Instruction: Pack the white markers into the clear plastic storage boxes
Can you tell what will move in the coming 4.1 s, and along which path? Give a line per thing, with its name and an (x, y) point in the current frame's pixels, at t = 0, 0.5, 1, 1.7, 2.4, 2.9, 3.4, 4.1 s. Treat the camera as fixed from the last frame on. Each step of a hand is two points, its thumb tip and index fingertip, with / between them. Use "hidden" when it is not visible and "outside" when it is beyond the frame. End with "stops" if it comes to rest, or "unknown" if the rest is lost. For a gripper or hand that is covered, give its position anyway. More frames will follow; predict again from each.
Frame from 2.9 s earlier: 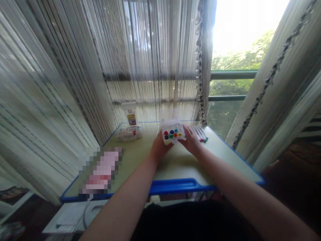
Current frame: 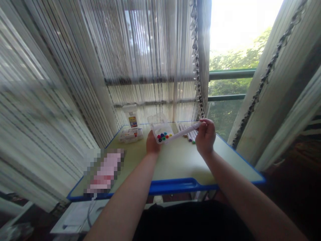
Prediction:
clear plastic marker box: (162, 133) (164, 133) (165, 135) (166, 135) (166, 135) (171, 138) (174, 135) (181, 130)
white marker with dark green cap: (185, 131) (177, 131) (171, 135) (171, 135) (172, 134) hidden hidden hidden
left hand: (160, 137)/(160, 132) (161, 137)/(161, 132) (163, 137)/(164, 133) (163, 137)/(164, 133) (164, 137)/(164, 133) (168, 138)/(169, 133) unknown
right hand: (204, 124)/(200, 122) (189, 132)/(190, 130) (173, 141)/(173, 137) (177, 139)/(172, 136) (176, 141)/(174, 134) (173, 147)/(175, 127) (176, 141)/(177, 129) (181, 135)/(182, 127)

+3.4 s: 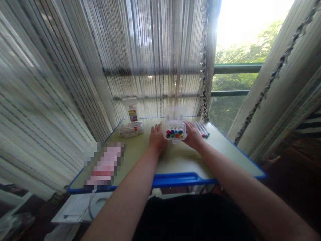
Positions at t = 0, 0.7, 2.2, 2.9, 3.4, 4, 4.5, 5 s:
clear plastic marker box: (175, 130) (182, 124) (182, 125) (179, 127) (178, 128) stops
white marker with purple cap: (153, 132) (155, 128) (168, 123) (174, 127) (173, 129) (173, 127) hidden hidden
right hand: (177, 136)/(178, 124) (182, 130)/(184, 122) (186, 129)/(188, 117) (183, 133)/(181, 120) (181, 134)/(180, 121) (181, 134)/(179, 121) (180, 134)/(179, 121) (178, 136)/(178, 123)

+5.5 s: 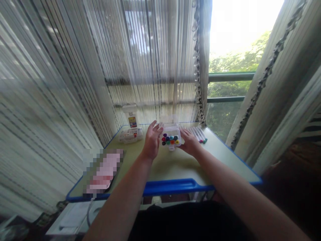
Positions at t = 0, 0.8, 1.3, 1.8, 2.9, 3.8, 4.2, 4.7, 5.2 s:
clear plastic marker box: (172, 136) (169, 133) (169, 133) (171, 131) (176, 133) (176, 133) (169, 128) (116, 116) (118, 119)
left hand: (160, 127)/(159, 120) (146, 121)/(150, 122) (146, 124)/(152, 127) (173, 140)/(165, 127) (171, 139)/(167, 131) (180, 147)/(175, 137) (172, 141)/(169, 136) (122, 124)/(122, 121) (120, 128)/(118, 123)
right hand: (173, 145)/(174, 130) (173, 144)/(175, 129) (174, 142)/(176, 127) (176, 139)/(179, 126) (179, 140)/(181, 127) (181, 133)/(177, 128) (179, 135)/(172, 128) (141, 125)/(142, 122) unknown

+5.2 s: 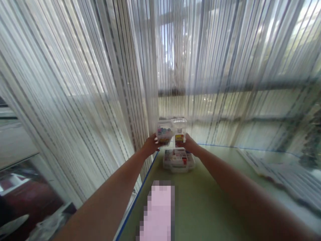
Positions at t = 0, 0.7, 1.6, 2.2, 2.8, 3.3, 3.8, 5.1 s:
clear plastic marker box: (165, 133) (170, 132) (174, 132) stops
clear plastic marker box: hidden (188, 131) (191, 132) (294, 164) (273, 167) (256, 163) (236, 156) (241, 157)
white marker with yellow cap: hidden hidden hidden hidden hidden (259, 157) (249, 163) (267, 175)
left hand: (167, 144)/(163, 136) (173, 142)/(171, 138) (157, 132)/(160, 131) (275, 130)/(253, 138) (285, 201)/(250, 155) (243, 174)/(228, 152) (224, 164)/(217, 148) (229, 164)/(222, 149)

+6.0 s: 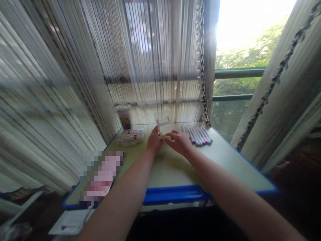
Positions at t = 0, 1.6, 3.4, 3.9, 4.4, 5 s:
white marker with red cap: (185, 132) (181, 134) (169, 127) (164, 130) (164, 131) (166, 132)
right hand: (165, 138)/(165, 136) (178, 140)/(178, 136) (178, 129)/(175, 126) (166, 135)/(164, 131) (166, 136)/(163, 132) (166, 135)/(164, 133)

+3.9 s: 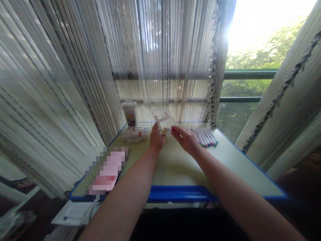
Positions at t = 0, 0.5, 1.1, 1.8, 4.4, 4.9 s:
right hand: (173, 133)/(170, 129) (172, 134)/(168, 130) (172, 134)/(170, 132) (185, 127)/(182, 122) (181, 133)/(174, 130) (178, 132)/(175, 128)

